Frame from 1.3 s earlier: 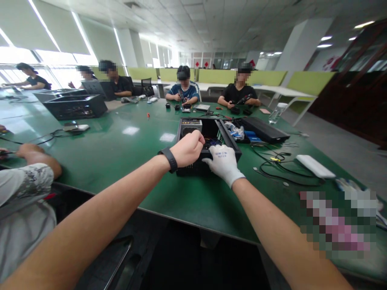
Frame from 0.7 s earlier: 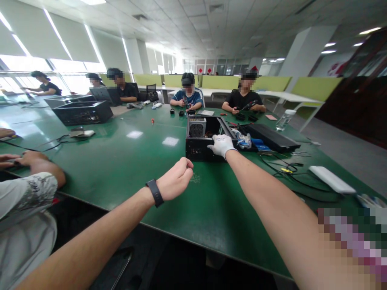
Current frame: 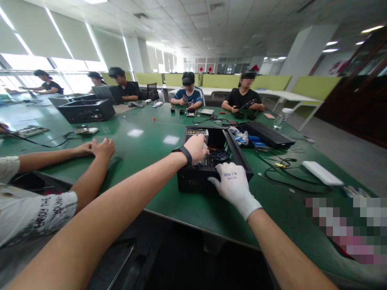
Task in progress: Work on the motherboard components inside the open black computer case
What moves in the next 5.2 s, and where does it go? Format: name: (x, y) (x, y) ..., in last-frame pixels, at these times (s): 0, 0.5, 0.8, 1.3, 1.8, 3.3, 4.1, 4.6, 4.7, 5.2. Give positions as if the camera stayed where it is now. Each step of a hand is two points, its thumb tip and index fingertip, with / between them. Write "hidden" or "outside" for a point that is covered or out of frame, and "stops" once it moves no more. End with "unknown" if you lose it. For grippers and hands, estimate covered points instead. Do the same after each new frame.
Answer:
open black computer case: (212, 159) (216, 183) stops
left hand: (208, 151)/(205, 143) (202, 184)/(201, 175) (196, 185)/(198, 176) (198, 186)/(199, 176) (201, 185)/(199, 176) (198, 187)/(197, 175) (202, 187)/(200, 177) (202, 185)/(200, 178) unknown
right hand: (211, 177)/(219, 171) (218, 219)/(226, 213) (219, 222)/(226, 217) (219, 222)/(226, 217) (219, 222)/(226, 217) (219, 221)/(226, 217) (219, 221)/(226, 216) (219, 221)/(226, 216) (219, 221)/(226, 216) (219, 215)/(227, 212)

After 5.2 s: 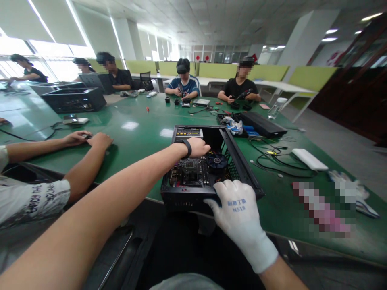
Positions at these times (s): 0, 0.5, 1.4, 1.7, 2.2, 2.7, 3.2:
open black computer case: (209, 168) (202, 138) (201, 132) (204, 148) (208, 169) stops
left hand: (208, 147)/(201, 151) (189, 123)/(189, 133) (180, 125)/(180, 126) (196, 142)/(196, 137) (191, 171)/(193, 161) (189, 174)/(191, 163) (190, 174)/(191, 164)
right hand: (210, 197)/(218, 193) (200, 148)/(208, 144) (199, 143)/(205, 137) (202, 166)/(210, 162) (209, 204)/(216, 200) stops

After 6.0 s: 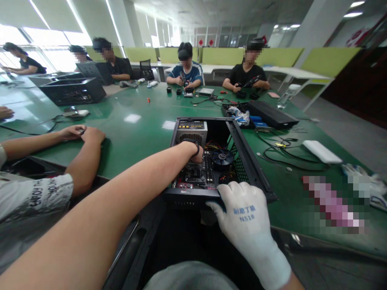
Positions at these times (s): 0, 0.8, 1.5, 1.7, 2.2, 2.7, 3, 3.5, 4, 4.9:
open black computer case: (215, 163) (207, 124) (204, 114) (204, 117) (209, 138) (214, 164) (216, 166) stops
right hand: (213, 201)/(221, 196) (205, 133)/(212, 128) (206, 121)/(209, 116) (205, 126)/(210, 120) (206, 154)/(215, 149) (214, 198)/(222, 195) (215, 205)/(223, 202) stops

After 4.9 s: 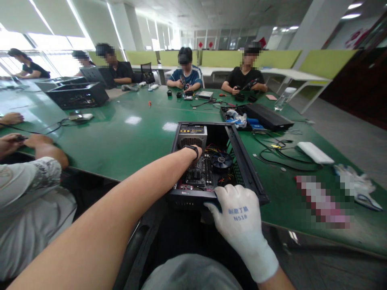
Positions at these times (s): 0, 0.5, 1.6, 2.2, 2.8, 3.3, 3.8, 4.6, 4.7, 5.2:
open black computer case: (213, 165) (214, 165) (214, 166) (214, 166) (214, 167) (213, 166) (211, 164) (204, 119) (204, 117) (206, 123)
left hand: (192, 170)/(195, 159) (192, 169)/(195, 159) (195, 168)/(197, 159) (194, 169)/(196, 160) (192, 168)/(194, 160) (196, 167)/(195, 161) (212, 145)/(205, 147) (190, 128)/(190, 134) (188, 131)/(188, 136) (185, 126)/(185, 124)
right hand: (210, 201)/(218, 197) (211, 201)/(219, 198) (211, 201)/(218, 196) (210, 201)/(218, 198) (209, 201)/(219, 197) (210, 201)/(218, 197) (210, 197)/(219, 193) (207, 125)/(210, 120) (206, 124)/(210, 118) (204, 133)/(210, 128)

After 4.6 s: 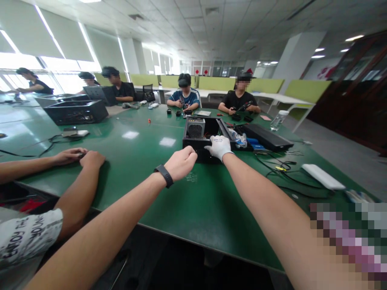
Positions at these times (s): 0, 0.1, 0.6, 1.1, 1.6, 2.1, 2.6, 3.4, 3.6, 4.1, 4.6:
open black computer case: (206, 139) (205, 138) (209, 145) (215, 179) (223, 204) (224, 205) (224, 204) (224, 204) (224, 205) (225, 202) (223, 197)
left hand: (193, 153)/(194, 159) (191, 155)/(191, 161) (189, 151)/(187, 147) (204, 173)/(202, 163) (201, 201)/(201, 186) (197, 202)/(196, 183) (199, 202)/(196, 184) (197, 201)/(199, 187) (202, 202)/(198, 186) (200, 202)/(198, 185) (196, 199)/(198, 185)
right hand: (209, 147)/(212, 141) (208, 145)/(211, 139) (207, 155)/(212, 149) (215, 206)/(224, 199) (227, 259)/(234, 252) (226, 259)/(234, 254) (227, 259)/(235, 253) (227, 259)/(235, 253) (226, 258)/(235, 253) (227, 259)/(235, 255) (226, 262)/(236, 258)

